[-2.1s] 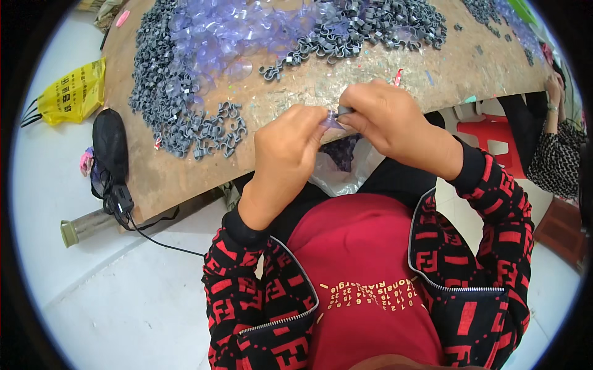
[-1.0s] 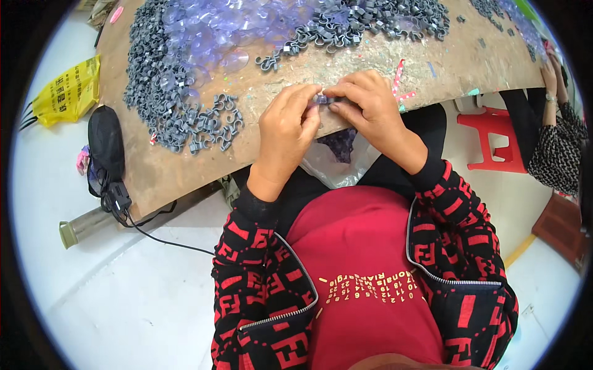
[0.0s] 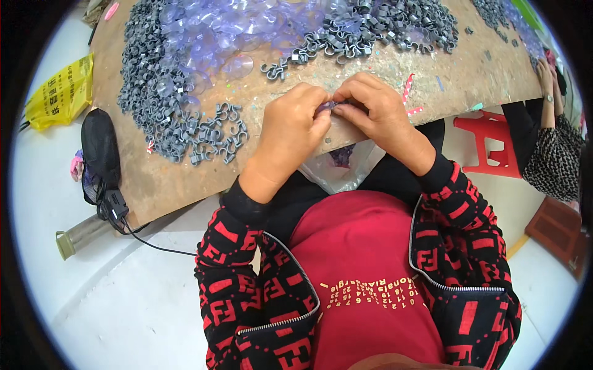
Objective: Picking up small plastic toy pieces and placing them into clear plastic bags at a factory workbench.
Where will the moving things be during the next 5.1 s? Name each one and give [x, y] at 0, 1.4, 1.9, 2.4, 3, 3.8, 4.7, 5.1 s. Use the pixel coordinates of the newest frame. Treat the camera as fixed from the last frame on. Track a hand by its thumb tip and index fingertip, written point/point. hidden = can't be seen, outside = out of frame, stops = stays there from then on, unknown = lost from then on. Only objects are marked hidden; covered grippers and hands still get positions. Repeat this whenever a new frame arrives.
translucent purple suction cup: hidden hidden hidden hidden [240, 83] [267, 123] [321, 110] [321, 115]
gray plastic clip: [276, 72] [276, 72] [276, 72] [276, 72] [276, 72] [286, 70] [354, 107] [342, 118]
left hand: [323, 111]/[323, 102] [333, 115]/[335, 107] [324, 123]/[324, 107] [295, 122]/[289, 102] [234, 92]/[232, 90] [256, 132]/[256, 131] [301, 113]/[308, 111] [325, 122]/[321, 125]
right hand: [340, 108]/[340, 96] [346, 108]/[343, 97] [359, 96]/[349, 81] [365, 95]/[356, 86] [350, 94]/[341, 85] [298, 69]/[288, 64] [360, 112]/[353, 90] [349, 125]/[336, 104]

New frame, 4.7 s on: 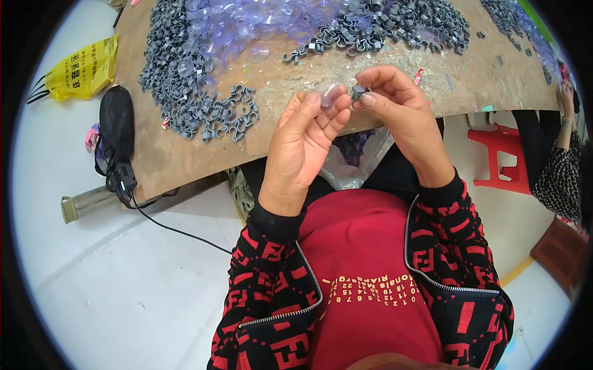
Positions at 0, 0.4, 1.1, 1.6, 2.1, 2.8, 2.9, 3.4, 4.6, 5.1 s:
translucent purple suction cup: [328, 94] [327, 99] [328, 108] [331, 110] [332, 110] [334, 116] [334, 116] [328, 118] [335, 110] [336, 111]
gray plastic clip: [359, 92] [346, 101] [353, 98] [358, 93] [358, 92] [350, 107] [349, 108] hidden [348, 107] [346, 107]
left hand: [309, 95]/[315, 95] [330, 105]/[327, 108] [320, 108]/[322, 101] [341, 121]/[327, 100] [329, 116]/[326, 97] [318, 113]/[325, 99] [319, 114]/[326, 100] [332, 121]/[330, 107] [333, 119]/[332, 102] [327, 116]/[335, 103]
right hand: [365, 98]/[359, 78] [353, 109]/[341, 88] [359, 107]/[350, 87] [363, 103]/[356, 84] [361, 105]/[357, 84] [357, 115]/[351, 92] [355, 116]/[350, 94] [353, 120]/[345, 107] [349, 116]/[343, 101] [349, 111]/[347, 98]

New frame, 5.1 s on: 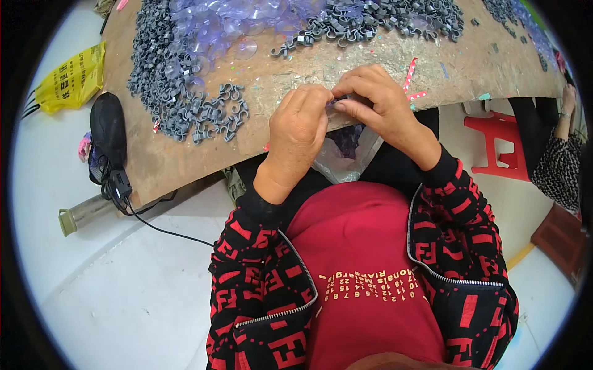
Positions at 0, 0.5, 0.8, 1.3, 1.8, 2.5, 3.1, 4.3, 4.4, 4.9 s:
translucent purple suction cup: [330, 105] [327, 95] [327, 94] [328, 93] [334, 91] [328, 90] [336, 92] [336, 86] [334, 85] [359, 133]
gray plastic clip: [339, 100] [335, 92] [335, 92] [337, 91] [338, 91] [339, 90] hidden hidden hidden [376, 131]
left hand: [320, 110]/[328, 97] [326, 103]/[325, 89] [327, 97]/[328, 92] [327, 97]/[326, 89] [329, 95]/[330, 87] [327, 98]/[329, 78] [331, 97]/[334, 87] [334, 85]/[339, 77] [330, 87]/[331, 78] [359, 139]/[362, 116]
right hand: [343, 104]/[340, 91] [342, 96]/[340, 86] [343, 95]/[341, 85] [345, 94]/[345, 83] [345, 96]/[347, 87] [345, 95]/[346, 85] [348, 93]/[351, 85] [348, 89]/[340, 76] [348, 90]/[341, 76] [380, 140]/[366, 115]

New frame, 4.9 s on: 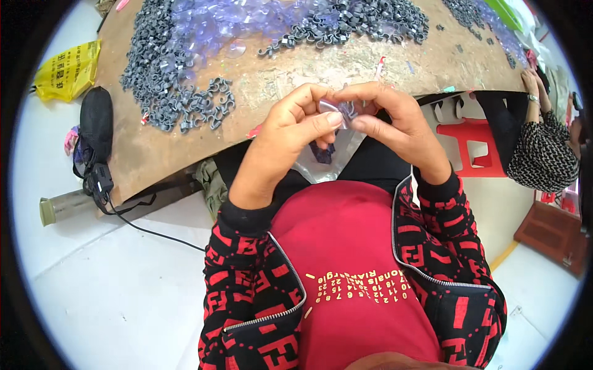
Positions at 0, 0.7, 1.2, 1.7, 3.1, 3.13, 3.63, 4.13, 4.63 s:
translucent purple suction cup: [335, 111] [339, 104] [337, 102] [339, 103] hidden hidden hidden [320, 91] hidden
gray plastic clip: [350, 109] [355, 105] [355, 99] [363, 102] [329, 92] [329, 91] [331, 91] [334, 90] hidden
left hand: [336, 114]/[338, 98] [335, 108]/[336, 93] [334, 100]/[337, 95] [342, 108]/[339, 92] [318, 104]/[322, 94] [317, 105]/[322, 95] [318, 106]/[321, 96] [316, 98]/[316, 86] [335, 153]/[349, 138]
right hand: [355, 117]/[341, 96] [354, 114]/[349, 94] [352, 109]/[351, 85] [362, 103]/[361, 86] [333, 96]/[329, 85] [333, 96]/[329, 86] [332, 95]/[327, 87] [337, 99]/[328, 85] [361, 93]/[352, 86]

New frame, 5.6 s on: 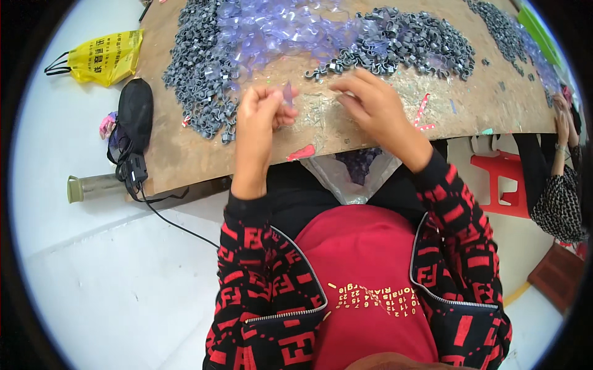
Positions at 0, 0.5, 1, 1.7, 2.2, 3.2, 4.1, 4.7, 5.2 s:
translucent purple suction cup: [287, 94] [290, 114] [342, 114] [361, 128] [362, 125] [369, 129] [369, 133] stops
gray plastic clip: [309, 76] [326, 73] [365, 116] [379, 126] [390, 130] [387, 135] [386, 139] stops
left hand: [278, 93]/[278, 91] [292, 125]/[293, 114] [346, 120]/[341, 116] [352, 125]/[359, 112] [361, 129]/[362, 110] [370, 136]/[361, 118] [371, 146]/[363, 118] [356, 131]/[367, 123] [372, 142]/[367, 127]
right hand: [345, 95]/[337, 86] [332, 76]/[324, 65] [371, 124]/[373, 113] [384, 143]/[372, 129] [396, 135]/[390, 120] [392, 142]/[391, 130] [393, 143]/[391, 130] [392, 143]/[392, 136] [390, 145]/[389, 135]

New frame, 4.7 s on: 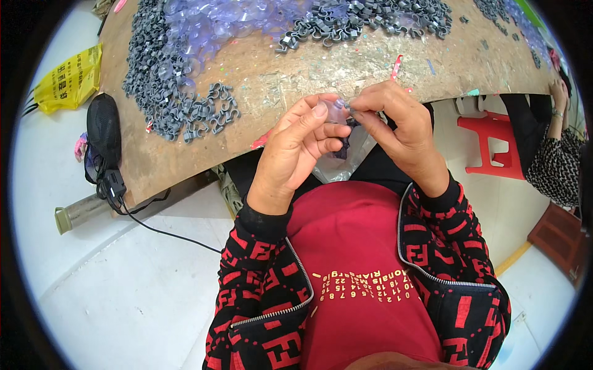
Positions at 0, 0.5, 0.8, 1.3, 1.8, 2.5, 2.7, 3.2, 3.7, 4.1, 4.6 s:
translucent purple suction cup: [335, 112] [334, 109] [335, 120] [333, 122] [338, 119] [324, 107] [326, 110] [324, 110] [328, 112] [326, 117] [322, 127]
gray plastic clip: [350, 113] [350, 113] [350, 116] [350, 119] [348, 117] [335, 112] [338, 109] [345, 100] [341, 105] hidden hidden
left hand: [317, 106]/[330, 95] [337, 116]/[330, 100] [334, 120]/[339, 114] [326, 115]/[337, 113] [333, 121]/[339, 116] [320, 107]/[322, 100] [327, 115]/[328, 107] [317, 107]/[326, 103] [321, 110]/[335, 109] [319, 113]/[326, 125] [316, 119]/[323, 130]
right hand: [361, 114]/[359, 106] [359, 116]/[356, 106] [361, 118]/[357, 108] [362, 123]/[363, 115] [362, 121]/[362, 115] [342, 116]/[340, 103] [344, 111]/[339, 97] [353, 107]/[348, 85] [350, 113]/[347, 96] [349, 114]/[343, 105] [347, 131]/[338, 122]

